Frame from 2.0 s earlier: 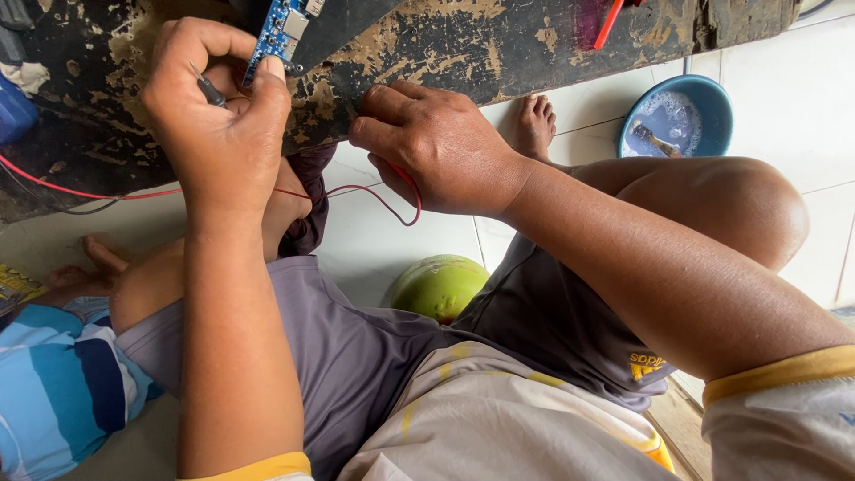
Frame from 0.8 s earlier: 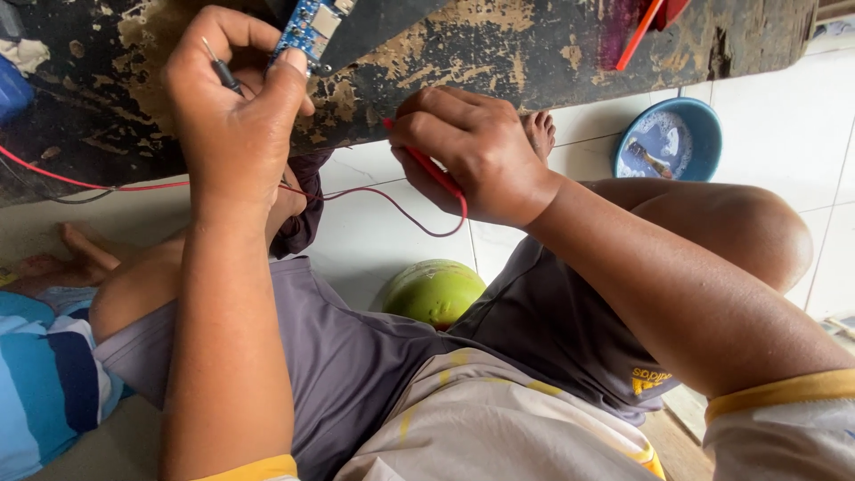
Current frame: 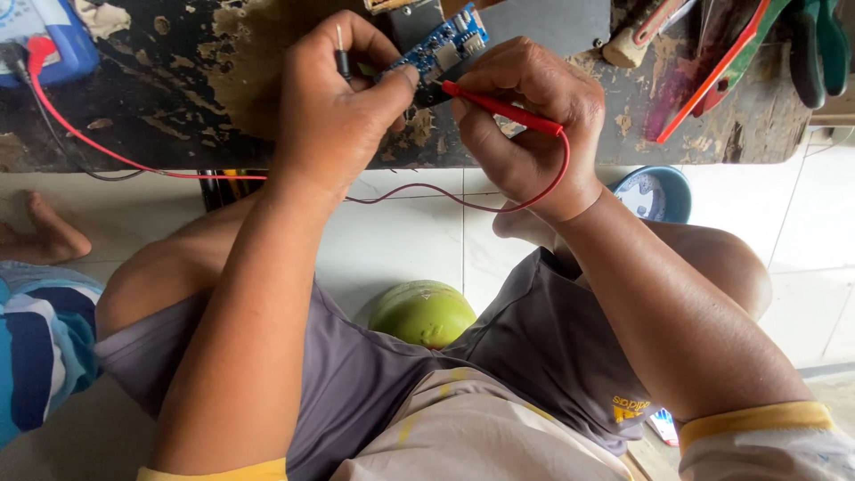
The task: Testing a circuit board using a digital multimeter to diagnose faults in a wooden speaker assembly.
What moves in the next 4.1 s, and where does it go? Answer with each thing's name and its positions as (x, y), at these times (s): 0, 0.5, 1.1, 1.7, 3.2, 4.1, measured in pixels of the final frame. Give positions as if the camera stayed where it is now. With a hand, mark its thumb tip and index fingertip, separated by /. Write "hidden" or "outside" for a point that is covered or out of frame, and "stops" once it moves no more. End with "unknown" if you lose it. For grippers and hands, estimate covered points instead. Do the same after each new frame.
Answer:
red multimeter probe: (502, 108) (502, 100) (504, 99) (504, 93) stops
right hand: (456, 94)/(465, 93) (455, 92)/(468, 87) (456, 90)/(465, 83) (458, 86)/(466, 81) stops

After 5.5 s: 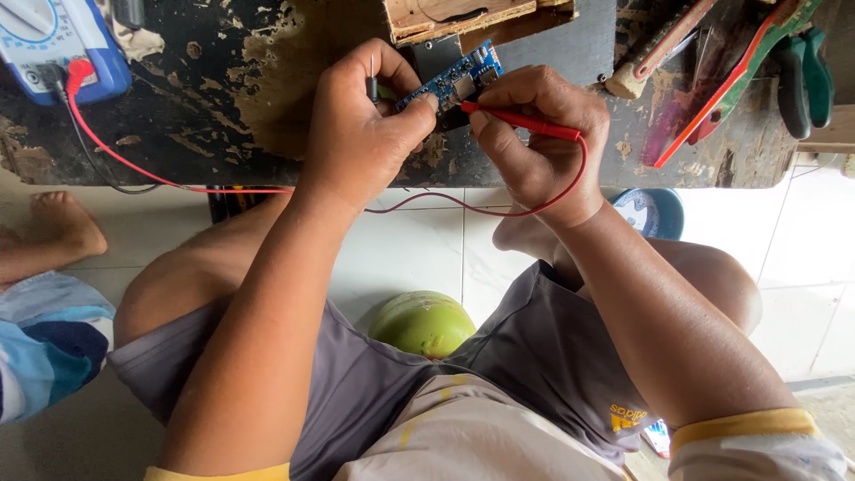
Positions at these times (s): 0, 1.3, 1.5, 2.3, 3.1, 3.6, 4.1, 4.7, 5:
left hand: (431, 97)/(411, 99) (430, 96)/(410, 99) (431, 97)/(412, 97) (425, 114)/(418, 107) stops
right hand: (474, 114)/(483, 103) (473, 111)/(485, 105) (475, 110)/(484, 104) (485, 119)/(482, 111) (482, 125)/(477, 113) stops

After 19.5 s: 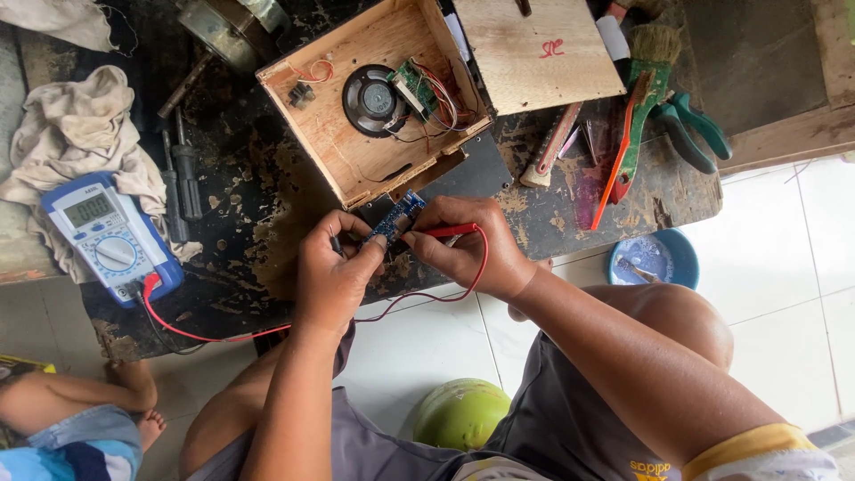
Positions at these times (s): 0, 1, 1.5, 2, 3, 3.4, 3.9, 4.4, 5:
red multimeter probe: (442, 231) (442, 232) (442, 232) (442, 232) (441, 233) (443, 233) (444, 235) (447, 286) (448, 288)
right hand: (408, 238)/(409, 233) (411, 239)/(409, 235) (407, 239)/(407, 234) (409, 239)/(407, 234) (406, 241)/(407, 234) (407, 241)/(408, 234) (409, 241)/(408, 234) (428, 290)/(397, 256) (438, 273)/(393, 242)

